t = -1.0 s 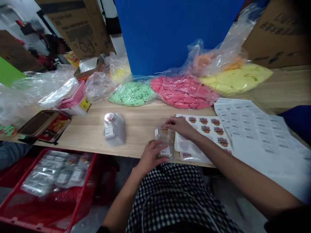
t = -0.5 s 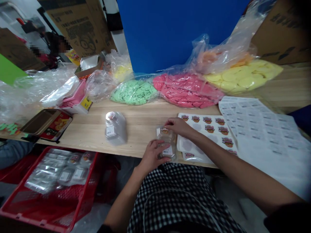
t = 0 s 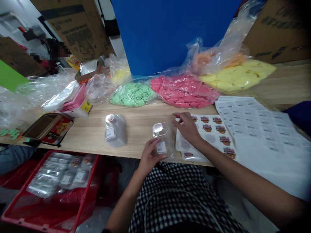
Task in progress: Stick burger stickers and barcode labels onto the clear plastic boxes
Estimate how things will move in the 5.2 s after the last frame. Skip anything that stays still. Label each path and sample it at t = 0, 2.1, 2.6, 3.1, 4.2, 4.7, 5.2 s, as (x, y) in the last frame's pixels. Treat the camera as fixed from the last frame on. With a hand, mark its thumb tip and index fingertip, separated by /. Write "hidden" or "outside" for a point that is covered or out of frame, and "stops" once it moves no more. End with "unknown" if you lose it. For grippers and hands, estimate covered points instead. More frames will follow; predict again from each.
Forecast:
clear plastic box: (161, 139) (110, 127) stops
white barcode label sheet: (270, 151) (276, 147) (267, 148) (260, 147) (273, 148) stops
small white barcode label: hidden hidden hidden hidden (239, 138) (169, 147) (167, 150)
left hand: (166, 157)/(161, 140) (278, 155)/(282, 145) (292, 154)/(280, 153) (278, 146)/(274, 146) (225, 153)/(224, 138) (172, 160)/(163, 135) (171, 161)/(163, 136)
right hand: (173, 121)/(172, 115) outside outside unknown

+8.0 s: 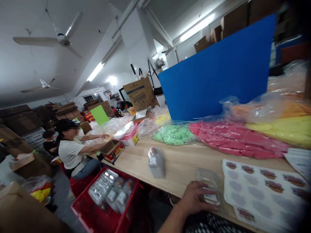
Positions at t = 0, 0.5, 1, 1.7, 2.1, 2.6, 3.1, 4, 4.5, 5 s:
clear plastic box: (208, 188) (208, 189) (211, 189) (208, 181) (208, 180) (207, 180) (207, 180) (157, 153) stops
burger sticker: hidden hidden hidden outside (211, 169) (207, 171) (206, 170) (156, 145) (154, 148) (154, 148)
small white barcode label: (210, 197) (210, 198) (213, 197) (211, 193) (212, 194) (211, 191) (211, 191) (155, 157) stops
left hand: (220, 216)/(214, 193) (220, 215)/(213, 193) (219, 212)/(216, 194) (217, 203)/(216, 189) (218, 204)/(215, 189) (217, 203)/(215, 187) (216, 201)/(214, 186) (159, 163)/(154, 150) (157, 163)/(154, 152) (191, 187)/(193, 177)

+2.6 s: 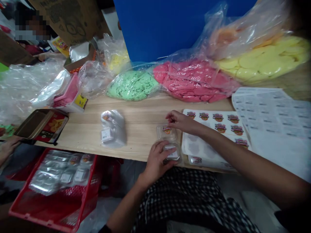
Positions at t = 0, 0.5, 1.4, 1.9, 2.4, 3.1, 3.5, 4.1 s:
clear plastic box: (168, 142) (169, 143) (104, 132) (105, 129) (106, 126) stops
burger sticker: (167, 130) (167, 130) (104, 115) stops
small white barcode label: (171, 152) (171, 153) (101, 142) (103, 136) (105, 134) stops
left hand: (177, 163)/(176, 150) (177, 164)/(175, 149) (110, 151)/(97, 131) (108, 143)/(102, 127) (154, 162)/(157, 151) (175, 167)/(177, 154) (174, 167)/(176, 154) (173, 166)/(175, 154)
right hand: (168, 125)/(167, 119) (168, 123)/(169, 117) (202, 132)/(200, 130) (210, 128)/(209, 128) (200, 112)/(197, 115) (193, 111)/(193, 113) stops

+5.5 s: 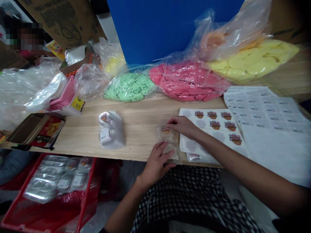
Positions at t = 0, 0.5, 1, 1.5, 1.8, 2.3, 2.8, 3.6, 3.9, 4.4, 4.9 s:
white barcode label sheet: (275, 139) (275, 139) (296, 147) (306, 153) (300, 158) outside outside outside stops
small white barcode label: hidden hidden hidden hidden hidden hidden (298, 125) (197, 153) (174, 152) (170, 151) (168, 152)
left hand: (174, 165)/(175, 152) (174, 165)/(175, 152) (187, 163)/(192, 157) (292, 144)/(281, 148) (270, 146)/(265, 139) (260, 144)/(265, 136) (262, 140)/(255, 133) (190, 161)/(191, 149) (174, 165)/(164, 138) (174, 164)/(164, 139) (174, 164)/(166, 140)
right hand: (166, 125)/(167, 126) (166, 126)/(167, 122) (264, 164)/(270, 146) outside outside/(299, 149) (265, 137)/(249, 136) outside/(297, 119) (203, 149)/(203, 149) (177, 150)/(179, 151) (172, 149)/(175, 150) (170, 145)/(173, 142)

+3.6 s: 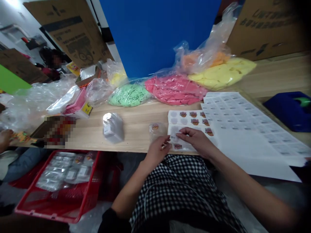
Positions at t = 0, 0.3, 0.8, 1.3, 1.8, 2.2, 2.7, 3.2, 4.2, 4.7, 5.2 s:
clear plastic box: (156, 134) (157, 136) (157, 136) (157, 136) (140, 127) (105, 127) (107, 124) stops
white barcode label sheet: (242, 140) (242, 140) (242, 140) (242, 140) (242, 140) (242, 140) (252, 136) (252, 133) (247, 130) (241, 132) (239, 133)
burger sticker: (155, 127) (156, 128) (155, 127) (155, 127) (135, 117) (103, 119) hidden hidden hidden hidden hidden
small white barcode label: (174, 138) (159, 140) (158, 143) (157, 143) (137, 135) (103, 131) (106, 128) stops
small white barcode label: hidden hidden hidden hidden hidden hidden hidden hidden hidden (260, 122) (185, 127)
left hand: (170, 145)/(171, 137) (161, 152)/(153, 131) (161, 152)/(154, 132) (161, 152)/(154, 133) (141, 144)/(130, 126) (108, 135)/(99, 121) (182, 128)/(178, 120) (225, 119)/(221, 118) (231, 129)/(231, 127) (221, 124)/(217, 115) (188, 136)/(190, 131)
right hand: (176, 134)/(179, 136) (161, 138)/(164, 141) (160, 140)/(162, 142) (159, 138)/(161, 136) (166, 131)/(166, 135) (181, 131)/(181, 133) (247, 130)/(243, 123) (252, 133)/(247, 129) (235, 124)/(228, 125) (256, 118)/(250, 119) (192, 126)/(192, 123)

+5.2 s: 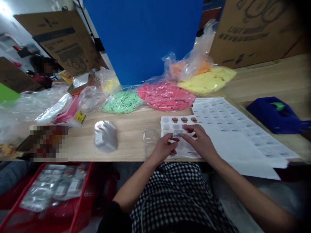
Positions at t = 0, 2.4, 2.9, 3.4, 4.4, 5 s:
burger sticker: (175, 120) (174, 120) (174, 120) (174, 121) (148, 134) (149, 135)
small white barcode label: (176, 135) (151, 151) stops
left hand: (179, 144)/(181, 139) (153, 160)/(154, 148) stops
right hand: (182, 134)/(183, 131) (178, 118)/(175, 120) unknown

